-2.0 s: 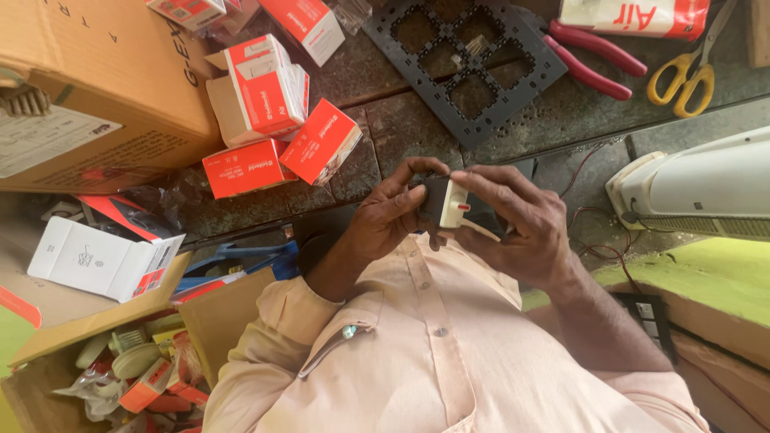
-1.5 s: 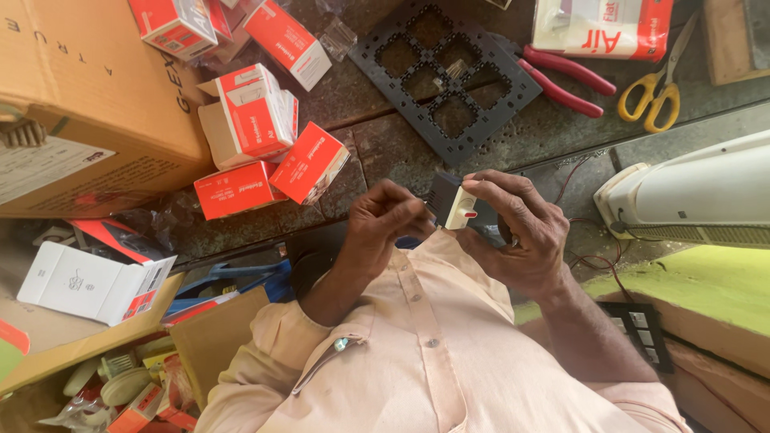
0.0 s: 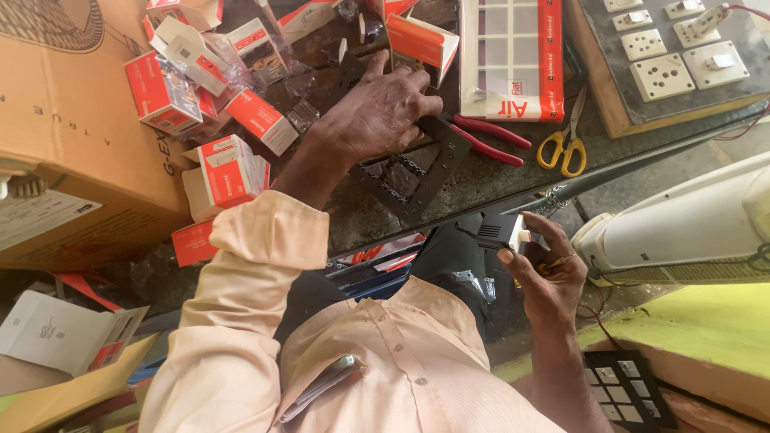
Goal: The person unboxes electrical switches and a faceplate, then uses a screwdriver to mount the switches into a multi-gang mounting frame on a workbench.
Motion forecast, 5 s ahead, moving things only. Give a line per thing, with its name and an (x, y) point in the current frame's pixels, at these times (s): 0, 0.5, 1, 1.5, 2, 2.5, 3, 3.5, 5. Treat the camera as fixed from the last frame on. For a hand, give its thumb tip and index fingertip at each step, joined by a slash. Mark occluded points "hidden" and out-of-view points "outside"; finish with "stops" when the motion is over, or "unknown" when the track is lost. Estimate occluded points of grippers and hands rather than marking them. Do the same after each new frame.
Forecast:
black six-opening mounting frame: (403, 150) (405, 229) (389, 295) (355, 304) (357, 307) (370, 299) (382, 288) (375, 283) (371, 284)
white regulator module with red-marked knob: (502, 232) (573, 261) (465, 251) (435, 262) (447, 259) (451, 255) (380, 275) (355, 285) (360, 291)
yellow-handled screwdriver: (544, 269) (564, 283) (508, 265) (471, 273) (479, 276) (484, 271) (428, 281) hidden hidden
left hand: (417, 132)/(430, 112) (444, 205)/(439, 191) (414, 242)/(419, 246) (349, 264)/(372, 251) (323, 258)/(334, 263) (297, 261)/(337, 265) (330, 254)/(363, 248) (330, 254)/(358, 239) (333, 268)/(363, 262)
right hand: (505, 253)/(526, 217) (595, 288)/(578, 233) (481, 273)/(480, 227) (454, 284)/(451, 243) (464, 276)/(460, 235) (467, 276)/(466, 232) (390, 295)/(387, 255) (364, 304)/(348, 264) (373, 282)/(380, 249)

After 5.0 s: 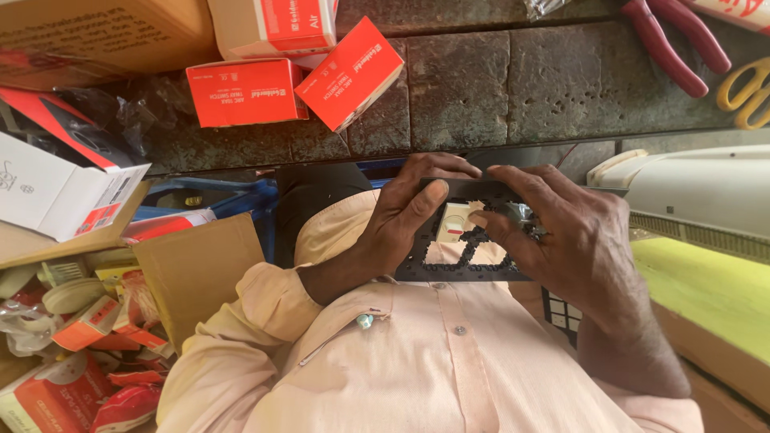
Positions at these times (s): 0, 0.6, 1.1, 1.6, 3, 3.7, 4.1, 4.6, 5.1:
black six-opening mounting frame: (496, 231) (505, 228) (504, 229) (504, 222) (534, 71) (547, 47) (554, 49) (559, 59) (550, 80)
white regulator module with red-marked knob: (456, 223) (468, 221) (471, 219) (465, 206) (473, 60) (485, 22) (494, 21) (494, 25) (492, 40)
left hand: (440, 190)/(473, 186) (454, 215)/(457, 192) (454, 211)/(461, 198) (453, 230)/(447, 180) (457, 90)/(454, 53) (477, 123)/(434, 32) (470, 138)/(448, 44) (433, 166)/(441, 109) (423, 160)/(428, 111)
right hand: (481, 218)/(501, 175) (481, 220)/(507, 178) (483, 211)/(506, 181) (477, 228)/(506, 162) (615, 78)/(659, 46) (635, 40)/(663, 23) (698, 19)/(697, 3) (686, 23)/(684, 10) (653, 49)/(663, 37)

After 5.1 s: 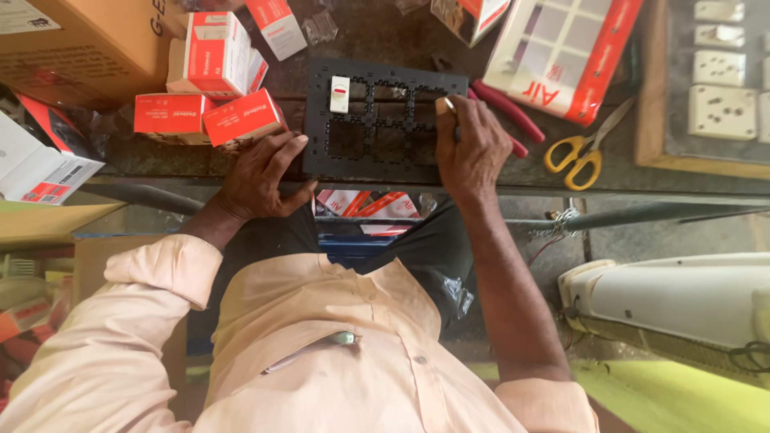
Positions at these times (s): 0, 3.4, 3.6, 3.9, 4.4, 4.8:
long red and white carton of modules: (36, 156) outside outside outside outside outside
left hand: (314, 179)/(302, 136) (74, 207)/(44, 192) (95, 216)/(70, 202) (97, 211)/(72, 202) (95, 215)/(71, 206) (94, 212)/(65, 202)

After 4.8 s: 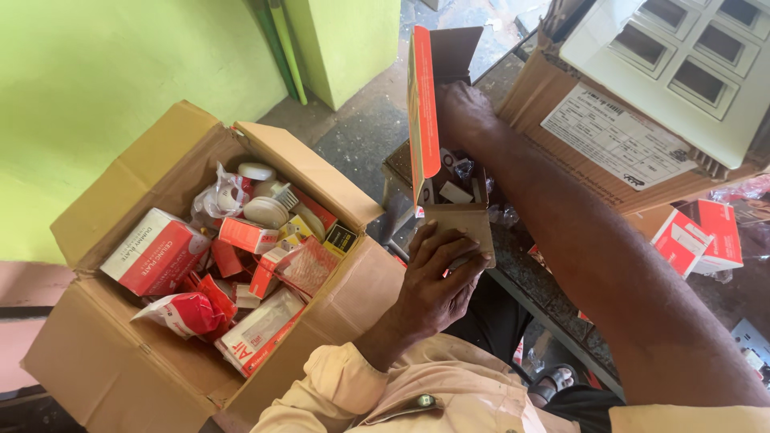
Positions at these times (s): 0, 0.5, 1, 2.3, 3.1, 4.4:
white indicator module with red ring: hidden (503, 181) (679, 406) (713, 410) (705, 410) outside
long red and white carton of modules: (448, 130) (447, 154) stops
small clear plastic wrapper: hidden (506, 184) (703, 417) (731, 418) (724, 416) (619, 424)
left hand: (479, 269)/(486, 257) (507, 294)/(496, 264) (649, 418)/(671, 372) (689, 417)/(715, 396) (704, 422)/(716, 402) outside
right hand: (432, 125)/(433, 105) (511, 194)/(515, 176) outside/(732, 412) outside outside outside

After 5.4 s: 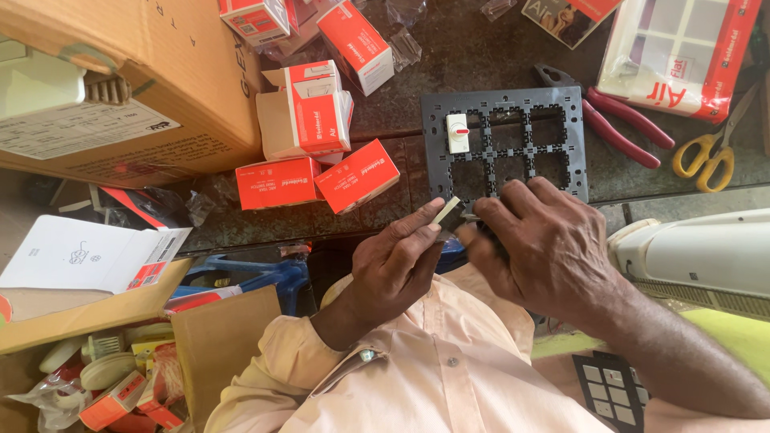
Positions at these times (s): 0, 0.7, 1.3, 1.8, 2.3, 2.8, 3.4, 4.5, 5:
white indicator module with red ring: (449, 214) (440, 278) (426, 297) (433, 277) (431, 265) (437, 274) (437, 269) (409, 269) (447, 273)
yellow-handled screwdriver: (479, 218) (572, 247) (542, 279) (470, 288) (482, 286) (470, 299) (466, 302) (516, 318) (535, 306)
left hand: (442, 237)/(433, 229) (446, 301)/(458, 256) (434, 322)/(426, 272) (439, 291)/(430, 255) (432, 280)/(423, 258) (444, 294)/(435, 252) (440, 292)/(440, 247) (406, 253)/(433, 257) (455, 290)/(453, 259)
right hand: (465, 239)/(486, 218) (452, 285)/(477, 273) (450, 326)/(465, 306) (446, 287)/(447, 258) (441, 268)/(445, 259) (447, 294)/(451, 283) (451, 290)/(446, 272) (492, 322)/(485, 312) (495, 287)/(486, 262)

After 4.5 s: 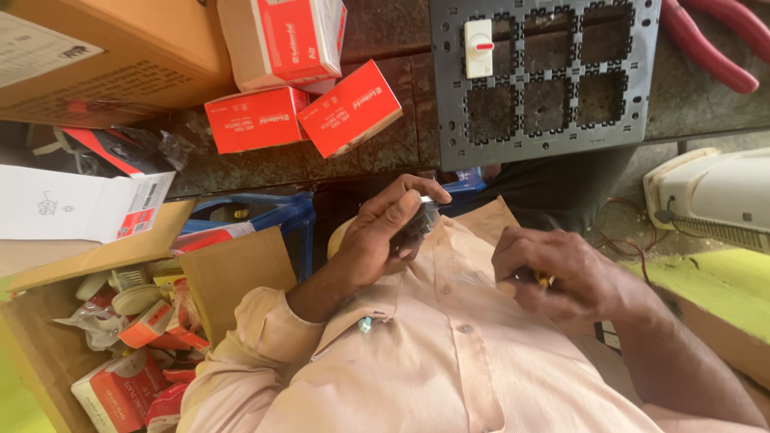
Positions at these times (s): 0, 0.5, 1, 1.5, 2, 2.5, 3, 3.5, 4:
black six-opening mounting frame: (544, 75) (544, 75) (544, 75) (547, 61) (543, 77) (525, 88) (481, 215) (477, 233) (484, 233)
white indicator module with red ring: (416, 221) (461, 227) (522, 221) (687, 15) (654, 32) (638, 55) (561, 212) (557, 226) (566, 227)
yellow-handled screwdriver: (541, 279) (566, 268) (571, 266) (634, 164) (707, 46) (691, 66) hidden hidden hidden
left hand: (413, 204)/(446, 207) (471, 246)/(469, 210) (507, 227)/(547, 181) outside outside outside (536, 174)/(540, 145) (532, 192)/(536, 164) (538, 198)/(543, 170)
right hand: (511, 282)/(504, 271) (519, 243)/(510, 214) (527, 249)/(522, 186) (648, 66)/outside (635, 77)/outside (620, 101)/(652, 12) (561, 236)/(576, 180) (556, 252)/(565, 200) (562, 258)/(604, 187)

